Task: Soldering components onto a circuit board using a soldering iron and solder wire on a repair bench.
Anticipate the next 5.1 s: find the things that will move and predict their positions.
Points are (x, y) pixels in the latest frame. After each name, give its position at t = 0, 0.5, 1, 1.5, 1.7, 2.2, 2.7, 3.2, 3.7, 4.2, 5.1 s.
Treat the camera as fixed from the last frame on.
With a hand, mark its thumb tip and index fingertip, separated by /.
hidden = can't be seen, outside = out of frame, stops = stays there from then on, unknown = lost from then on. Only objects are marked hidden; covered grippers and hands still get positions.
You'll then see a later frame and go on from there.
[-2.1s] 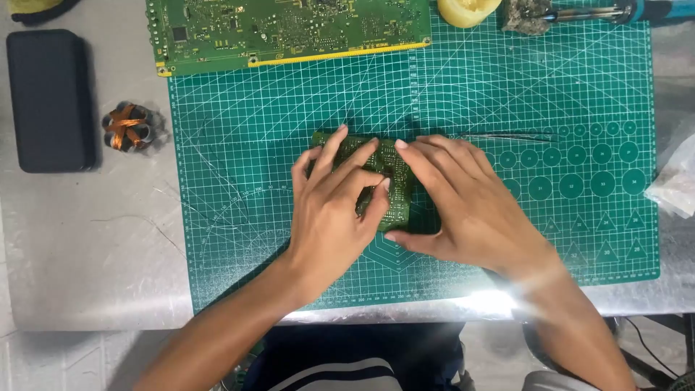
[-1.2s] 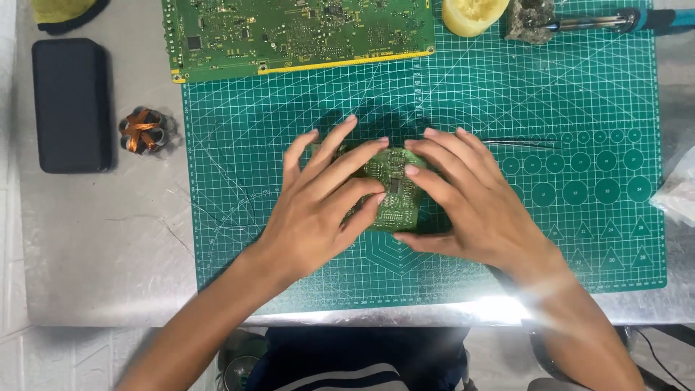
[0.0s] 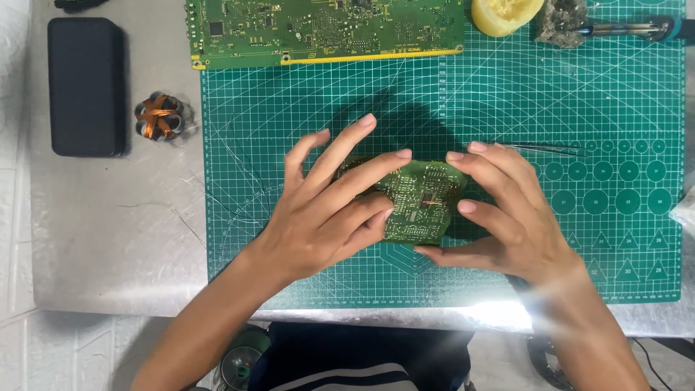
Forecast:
small green circuit board: (400, 201) (404, 196) (403, 186) stops
blue-handled scissors: hidden hidden hidden hidden (513, 247) (524, 259) (529, 258) (433, 281) (409, 256) (407, 255) (405, 249)
left hand: (387, 194)/(379, 212) (389, 200)/(384, 202) (387, 189)/(380, 192) (383, 187)/(380, 192) (380, 187)/(375, 196) stops
right hand: (415, 249)/(462, 203) (417, 245)/(458, 198) (419, 235)/(441, 178) (435, 240)/(451, 169) (517, 258)/(526, 224) (537, 298)/(538, 254) (550, 308)/(543, 252) (427, 321)/(424, 278) (405, 285)/(402, 254) (403, 286)/(404, 254) (398, 280)/(400, 251)

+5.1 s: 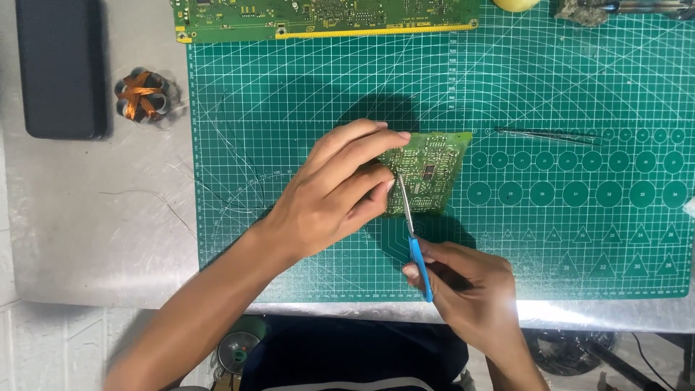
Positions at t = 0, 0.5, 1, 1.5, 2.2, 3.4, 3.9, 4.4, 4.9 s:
small green circuit board: (414, 173) (413, 171) (390, 172) (386, 194) (394, 196) (400, 192) stops
blue-handled scissors: (414, 242) (414, 240) (500, 260) (542, 247) stops
metal tweezers: (547, 135) (547, 135) (547, 135) (547, 135) (590, 133) (497, 168) (449, 168) (453, 171) (444, 171)
left hand: (388, 172)/(384, 185) (387, 171)/(383, 181) (366, 164)/(372, 159) (326, 183)/(326, 191) (369, 261)/(398, 149) (380, 263)/(388, 159) (379, 260)/(389, 163) stops
right hand: (405, 275)/(408, 244) (407, 273)/(409, 241) (497, 293)/(508, 254) (557, 272)/(544, 227) (576, 128)/(578, 136) (500, 182)/(482, 165) (448, 174)/(442, 165) (448, 174)/(440, 169) (442, 180)/(430, 167)

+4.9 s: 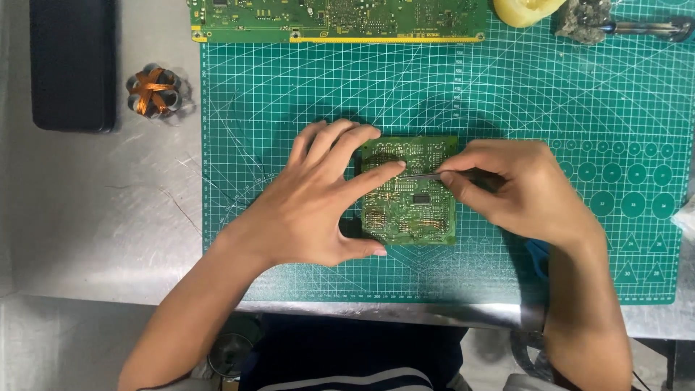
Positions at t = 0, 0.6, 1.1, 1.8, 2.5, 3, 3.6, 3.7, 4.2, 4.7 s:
metal tweezers: (447, 175) (471, 174) (451, 160) (446, 161) (450, 161) (462, 170) (451, 171) (452, 172) (464, 180) (464, 181)
right hand: (446, 184)/(434, 171) (466, 179)/(460, 172) (449, 174)/(436, 169) (440, 173)/(431, 169) (440, 172)/(432, 166) (448, 184)/(438, 177) (445, 186)/(432, 177) (440, 185)/(433, 182) (450, 189)/(446, 179) (459, 189)/(452, 178)

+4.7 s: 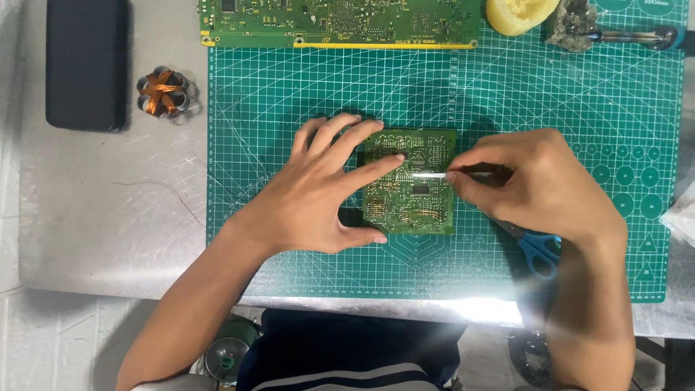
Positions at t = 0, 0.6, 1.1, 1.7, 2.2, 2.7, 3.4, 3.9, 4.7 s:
metal tweezers: (458, 175) (454, 177) (447, 172) (450, 171) (448, 172) (449, 173) (446, 176) (445, 177) (513, 178)
left hand: (384, 244)/(400, 163) (385, 246)/(402, 166) (383, 243)/(407, 164) (387, 242)/(411, 165) (386, 241)/(410, 163) (386, 240)/(408, 165) (388, 240)/(408, 164) (386, 240)/(408, 164) (390, 241)/(406, 148)
right hand: (454, 183)/(447, 172) (442, 184)/(438, 176) (441, 182)/(432, 171) (445, 181)/(433, 171) (445, 181)/(431, 169) (440, 181)/(430, 173) (438, 180)/(431, 180) (439, 180)/(430, 179) (507, 190)/(506, 175)

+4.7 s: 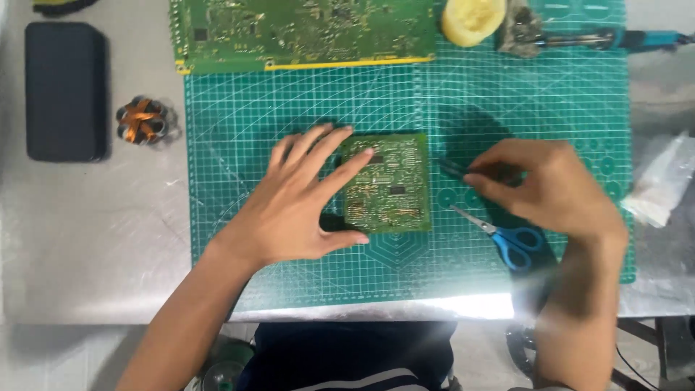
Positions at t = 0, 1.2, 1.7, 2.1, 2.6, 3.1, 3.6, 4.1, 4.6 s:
teal soldering iron: (610, 39) (601, 69) (539, 128) (508, 146) (499, 154) (488, 158) (485, 156) stops
thin silver solder wire: hidden hidden (228, 126) (356, 179) (362, 178) (372, 177) (374, 176) stops
left hand: (367, 242)/(372, 153) (127, 109)/(145, 140) (228, 140)/(227, 144) (337, 183)/(343, 182) (347, 180)/(343, 189) (342, 169)/(342, 195) (347, 168)/(348, 195) (359, 168)/(351, 194) (362, 169)/(350, 198)
right hand: (471, 185)/(469, 172) (626, 95)/(617, 89) (580, 95)/(577, 111) (544, 118)/(538, 122) (536, 120)/(530, 127) (528, 120)/(525, 130) (522, 119)/(517, 133) stops

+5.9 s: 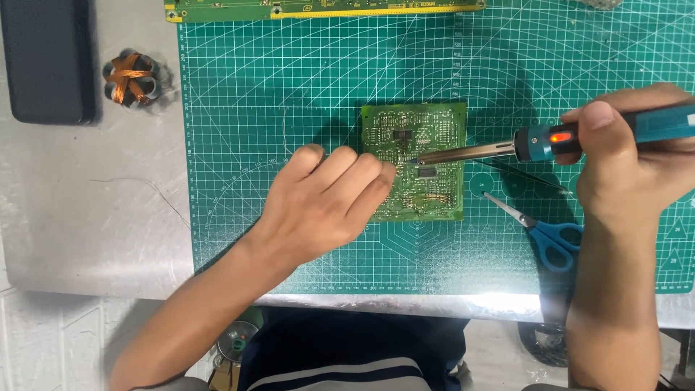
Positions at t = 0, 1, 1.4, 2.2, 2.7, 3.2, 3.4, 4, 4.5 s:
thin silver solder wire: (401, 164) hidden hidden (386, 162) (389, 165) (389, 164) (389, 164) hidden hidden
left hand: (381, 156)/(367, 188) (369, 146)/(367, 134) (413, 121)/(455, 130) (362, 146)/(361, 161) (366, 144)/(359, 168) (361, 143)/(357, 169) (361, 143)/(357, 168) (320, 118)/(307, 123) (366, 227)/(396, 148)
right hand: (594, 100)/(584, 116) (595, 99)/(597, 104) (593, 102)/(573, 117) (586, 103)/(578, 115) (590, 103)/(574, 116) (586, 100)/(574, 116) (589, 103)/(575, 119) (605, 96)/(594, 112) (605, 94)/(588, 111)

